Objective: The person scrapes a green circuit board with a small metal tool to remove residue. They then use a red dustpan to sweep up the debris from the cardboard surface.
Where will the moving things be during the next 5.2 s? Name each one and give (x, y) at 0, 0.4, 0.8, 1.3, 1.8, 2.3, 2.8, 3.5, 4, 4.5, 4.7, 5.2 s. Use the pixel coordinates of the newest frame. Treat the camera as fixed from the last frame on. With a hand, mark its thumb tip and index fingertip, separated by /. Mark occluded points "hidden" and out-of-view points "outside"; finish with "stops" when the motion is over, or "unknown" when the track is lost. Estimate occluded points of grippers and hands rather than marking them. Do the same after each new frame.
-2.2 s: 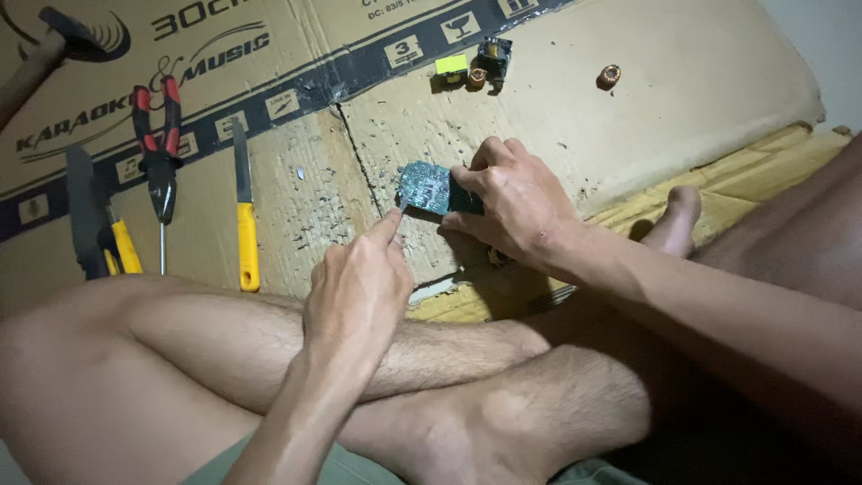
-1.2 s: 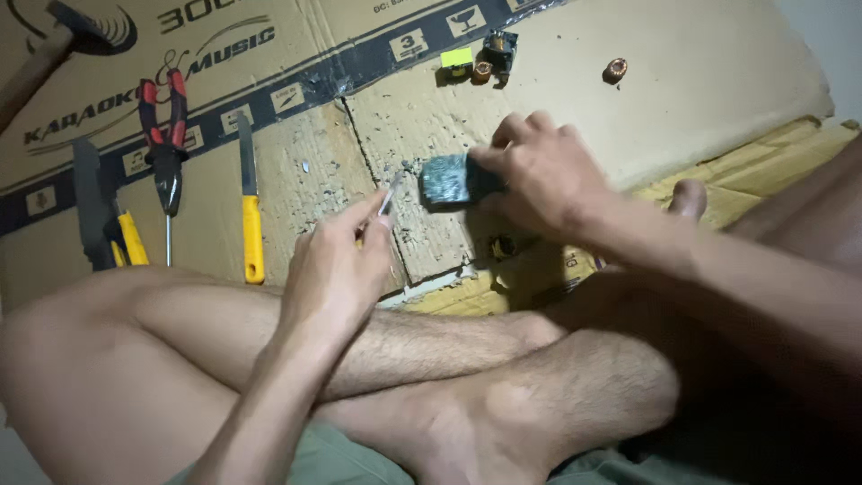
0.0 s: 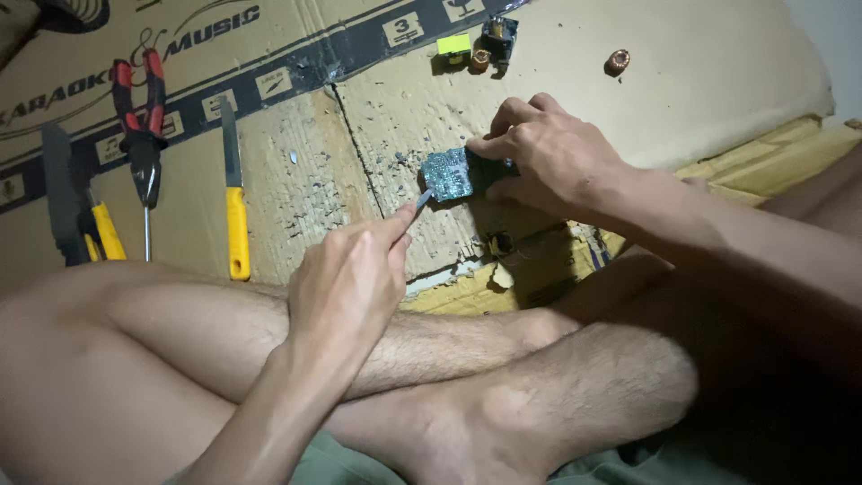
green circuit board: (463, 172) (464, 172) (461, 167) (463, 169) (463, 170) (464, 168) (467, 175) (461, 190) stops
small wooden-handled chisel: (418, 207) (428, 202) (429, 216) (422, 207) (412, 209) (419, 206) (416, 208) (410, 230) stops
left hand: (394, 244)/(411, 220) (400, 243)/(412, 214) (415, 242)/(433, 218) (402, 248)/(415, 217) (398, 230)/(417, 208) (407, 222)/(408, 212) (395, 247)/(406, 220) (382, 255)/(404, 236) (379, 255)/(411, 223) (376, 250)/(404, 224) (380, 249)/(407, 235) (395, 249)/(409, 232)
right hand: (497, 190)/(478, 156) (497, 189)/(480, 157) (494, 189)/(478, 151) (497, 186)/(483, 150) (493, 192)/(477, 156) (497, 187)/(483, 154) (501, 191)/(477, 157) (497, 205)/(469, 165) (502, 207)/(464, 160) stops

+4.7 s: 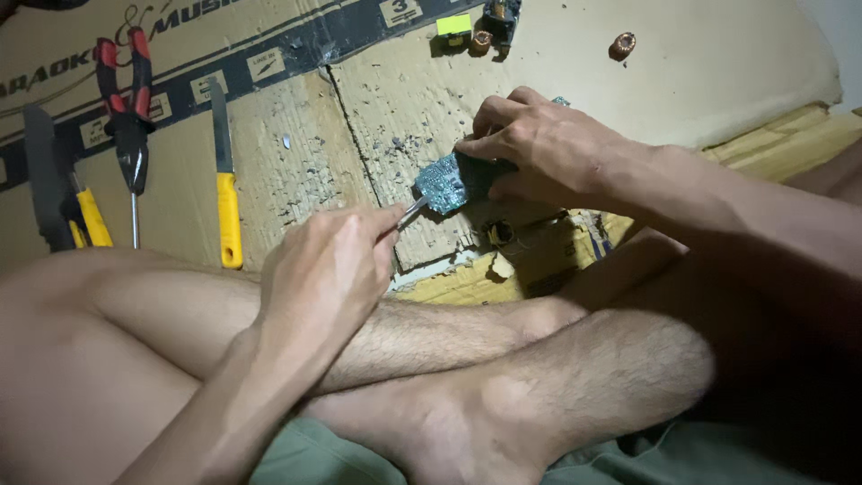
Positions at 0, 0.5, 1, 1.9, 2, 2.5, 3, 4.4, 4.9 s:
left hand: (375, 236)/(403, 222) (391, 236)/(405, 219) (401, 243)/(417, 237) (384, 251)/(397, 215) (406, 243)/(424, 233) (381, 238)/(400, 233) (386, 232)/(405, 220) (403, 237)/(420, 234) (411, 238)/(422, 237)
right hand: (498, 194)/(459, 149) (498, 191)/(458, 150) (495, 190)/(470, 152) (493, 189)/(472, 147) (493, 185)/(473, 148) stops

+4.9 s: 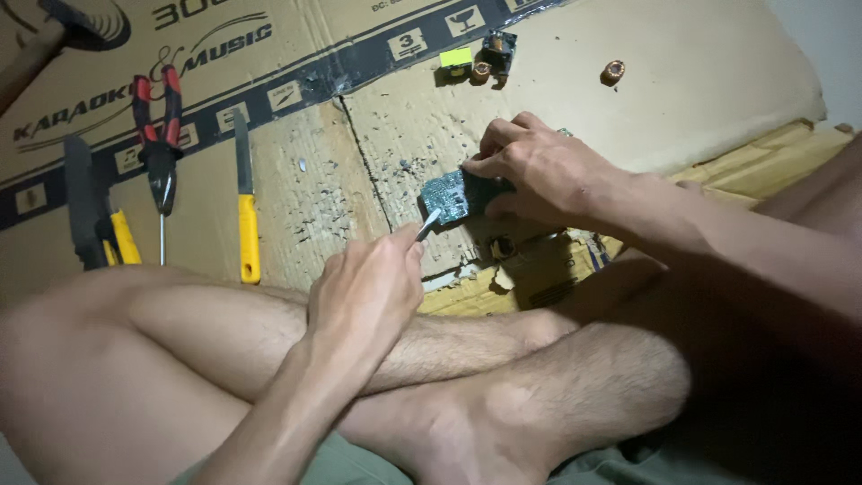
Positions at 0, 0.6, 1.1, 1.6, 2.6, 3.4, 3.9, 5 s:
green circuit board: (461, 194) (463, 196) (458, 194) (460, 194) (459, 194) (462, 191) (459, 192) (467, 176)
small wooden-handled chisel: (426, 226) (423, 219) (422, 216) (426, 211) (428, 210) (426, 217) (425, 210) (367, 197)
left hand: (419, 255)/(430, 254) (413, 234)/(423, 245) (417, 240)/(425, 249) (423, 242)/(423, 242) (406, 245)/(406, 234) (422, 231)/(415, 234) (417, 249)/(410, 234) (361, 218)/(357, 218)
right hand: (495, 210)/(479, 175) (483, 221)/(485, 188) (485, 219)/(485, 189) (481, 221)/(485, 190) (480, 220)/(481, 191) (483, 217)/(480, 184) (485, 219)/(489, 193) (486, 204)/(487, 154)

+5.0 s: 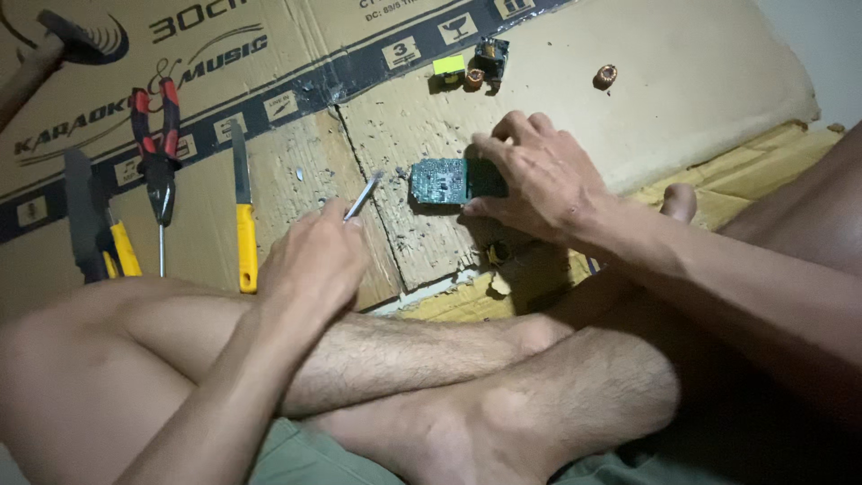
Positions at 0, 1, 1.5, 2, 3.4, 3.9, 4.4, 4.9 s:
green circuit board: (459, 181) (434, 162) (349, 157) (403, 150) (429, 150) (414, 167) (422, 154) hidden
small wooden-handled chisel: (357, 205) (410, 199) (410, 199) (410, 199) (410, 199) (410, 199) hidden hidden
yellow-handled knife: (244, 206) (303, 191) (317, 205) (315, 205) (319, 188) (324, 186) (320, 170) hidden
left hand: (353, 225)/(351, 224) (289, 219)/(274, 208) (367, 262)/(332, 246) (396, 224)/(369, 204) (415, 241)/(399, 220) (427, 243)/(403, 228) (453, 160)/(442, 150) outside
right hand: (479, 208)/(479, 158) (478, 170)/(491, 160) (395, 178)/(407, 172) (439, 184)/(455, 170) (446, 199)/(472, 168) (440, 171)/(461, 170) (468, 151)/(474, 147) outside

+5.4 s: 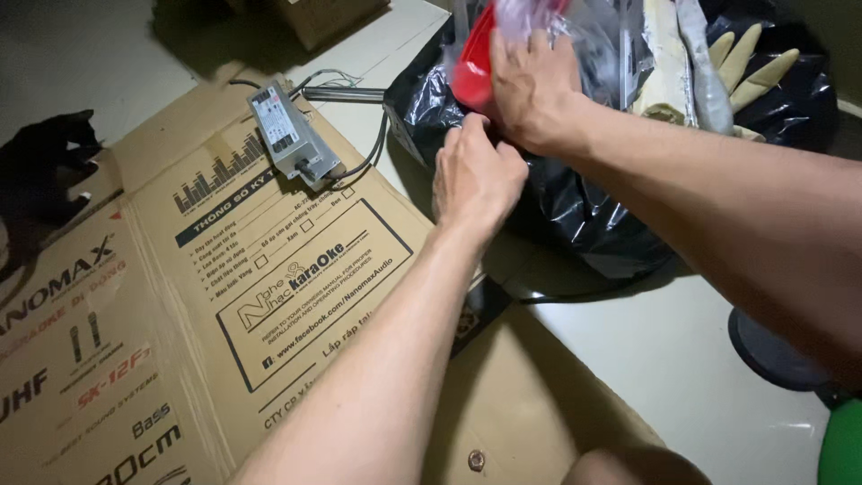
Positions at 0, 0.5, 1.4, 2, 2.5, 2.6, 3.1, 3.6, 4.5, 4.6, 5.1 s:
red plastic container: (477, 65) (501, 41) (515, 61) (483, 47) (370, 120) (364, 134) (422, 170) (314, 358) outside outside outside
clear plastic bag: (572, 34) (593, 33) (578, 60) (596, 48) (531, 92) (531, 92) (559, 82) hidden hidden hidden hidden
left hand: (500, 147)/(488, 124) (506, 115)/(497, 103) (508, 151)/(488, 136) (497, 152)/(479, 138) (416, 193)/(391, 193) (395, 220)/(403, 207) (428, 253)/(437, 256) (334, 469)/(346, 449) outside outside outside
right hand: (488, 106)/(499, 27) (512, 53)/(523, 81) (532, 97)/(521, 96) (522, 71)/(517, 85) (433, 162)/(437, 180) (427, 140)/(448, 146) (524, 112)/(599, 64) (412, 367)/(404, 334) outside outside outside

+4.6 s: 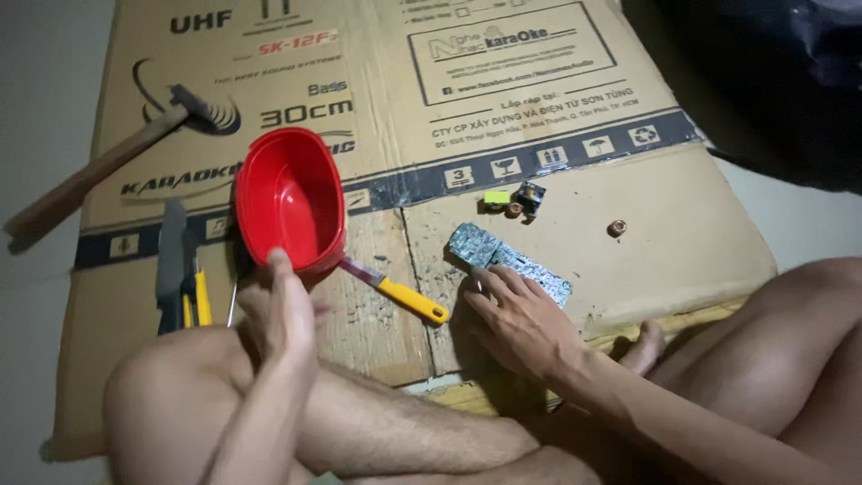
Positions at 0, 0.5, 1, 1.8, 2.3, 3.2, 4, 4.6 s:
green circuit board: (510, 263) (510, 263) (510, 263) (510, 263) (510, 263) (475, 284) (481, 288) (463, 296)
small wooden-handled chisel: hidden (427, 287) (427, 287) (427, 287) (427, 287) (412, 292) (450, 308) (464, 327)
left hand: (279, 251)/(270, 283) (453, 318)/(432, 324) (434, 358)/(425, 324) (445, 416)/(441, 401) (415, 357)/(413, 342) (427, 329)/(409, 307) (450, 352)/(458, 315) (461, 378)/(470, 340)
right hand: (473, 327)/(470, 300) (472, 343)/(482, 314) (435, 340)/(450, 322) (414, 347)/(441, 319) (426, 340)/(437, 322) (500, 321)/(507, 279) (525, 327)/(534, 291) (495, 323)/(495, 277)

